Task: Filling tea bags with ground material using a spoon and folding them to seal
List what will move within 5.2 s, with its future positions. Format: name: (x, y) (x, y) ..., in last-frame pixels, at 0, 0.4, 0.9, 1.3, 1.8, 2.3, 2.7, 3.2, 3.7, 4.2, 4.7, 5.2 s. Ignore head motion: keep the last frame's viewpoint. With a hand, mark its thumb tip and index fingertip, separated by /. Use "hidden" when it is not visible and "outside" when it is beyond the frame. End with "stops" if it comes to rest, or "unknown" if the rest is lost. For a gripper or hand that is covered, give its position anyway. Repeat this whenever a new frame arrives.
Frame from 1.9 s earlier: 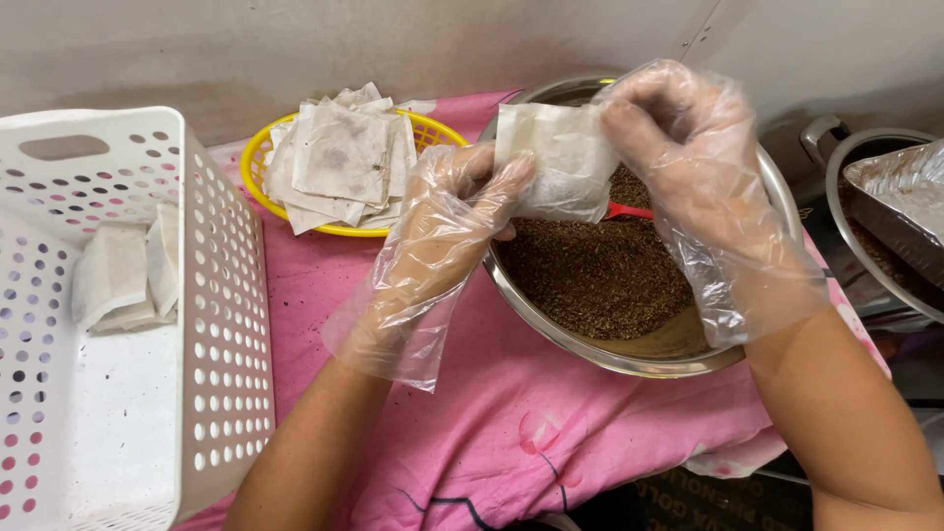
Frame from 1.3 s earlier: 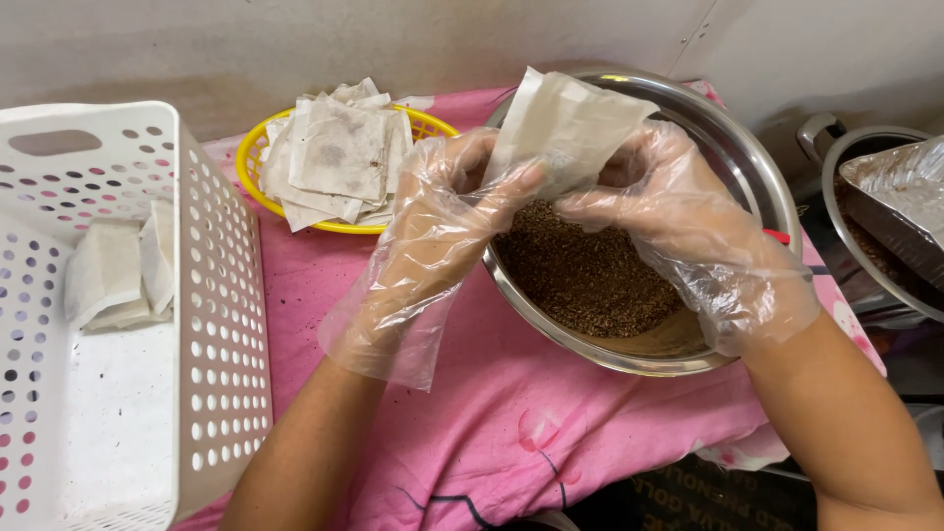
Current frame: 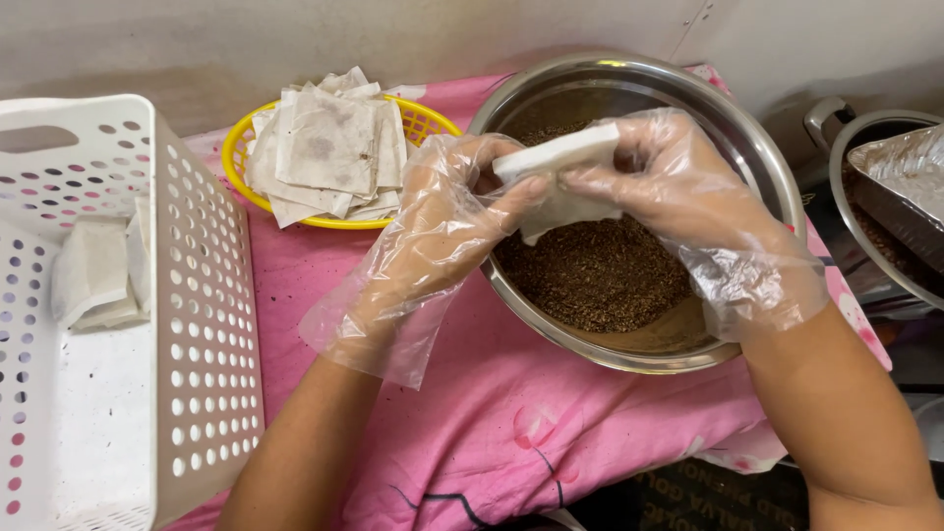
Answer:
white paper tea bag: (561, 177) (571, 143) (550, 145) (542, 155) (545, 149) (551, 151) (571, 171) (520, 110) (546, 96) (545, 146) (559, 131) (555, 132)
left hand: (544, 181)/(533, 179) (555, 181)/(550, 173) (526, 181)/(519, 164) (520, 190)/(520, 171) (532, 182)/(517, 178) (531, 188)/(512, 179) (538, 200)/(526, 185) (516, 155)/(519, 135) (523, 156)/(506, 108) (508, 158)/(512, 175) (506, 155)/(510, 175) (524, 176)/(522, 174)
right hand: (561, 186)/(545, 155) (575, 143)/(563, 108) (555, 185)/(548, 178) (566, 173)/(565, 152) (561, 174)/(561, 137) (548, 205)/(531, 178) (539, 233)/(526, 215) (551, 173)/(546, 164) (584, 130)/(595, 130) (583, 119)/(595, 126) (613, 93)/(631, 117) (581, 138)/(600, 145)

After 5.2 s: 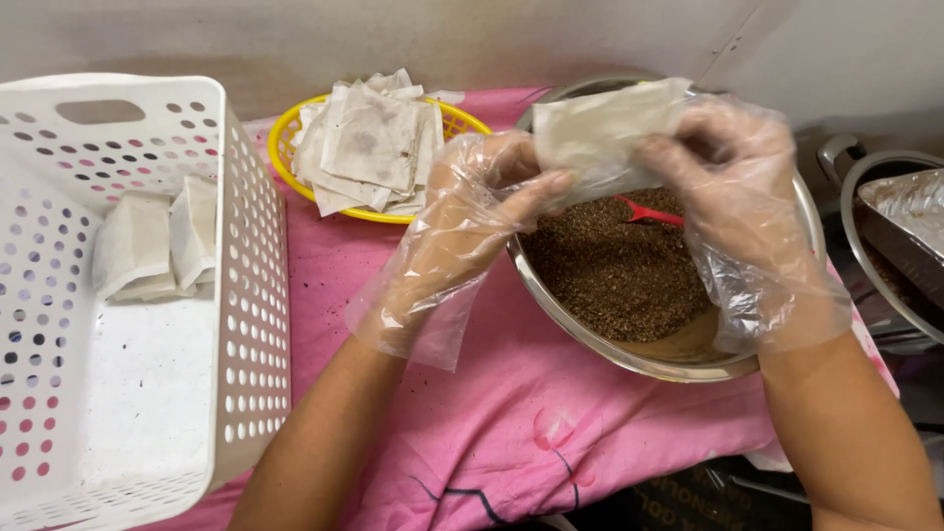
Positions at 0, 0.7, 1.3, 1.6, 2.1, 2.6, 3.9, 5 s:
white paper tea bag: (605, 137) (607, 128) (557, 163) (567, 161) (589, 140) (580, 169) (584, 168) (574, 187)
left hand: (574, 176)/(569, 175) (554, 160)/(552, 170) (582, 223)/(565, 152) (592, 225)/(577, 176) (575, 189)/(564, 207) (556, 151)/(542, 183) (527, 153)/(537, 148) (540, 164)/(542, 136)
right hand: (629, 145)/(646, 153) (625, 151)/(617, 128) (589, 189)/(621, 173) (616, 171)/(645, 165) (632, 141)/(640, 151) (616, 150)/(624, 137) (622, 150)/(624, 134) (592, 161)/(602, 165)

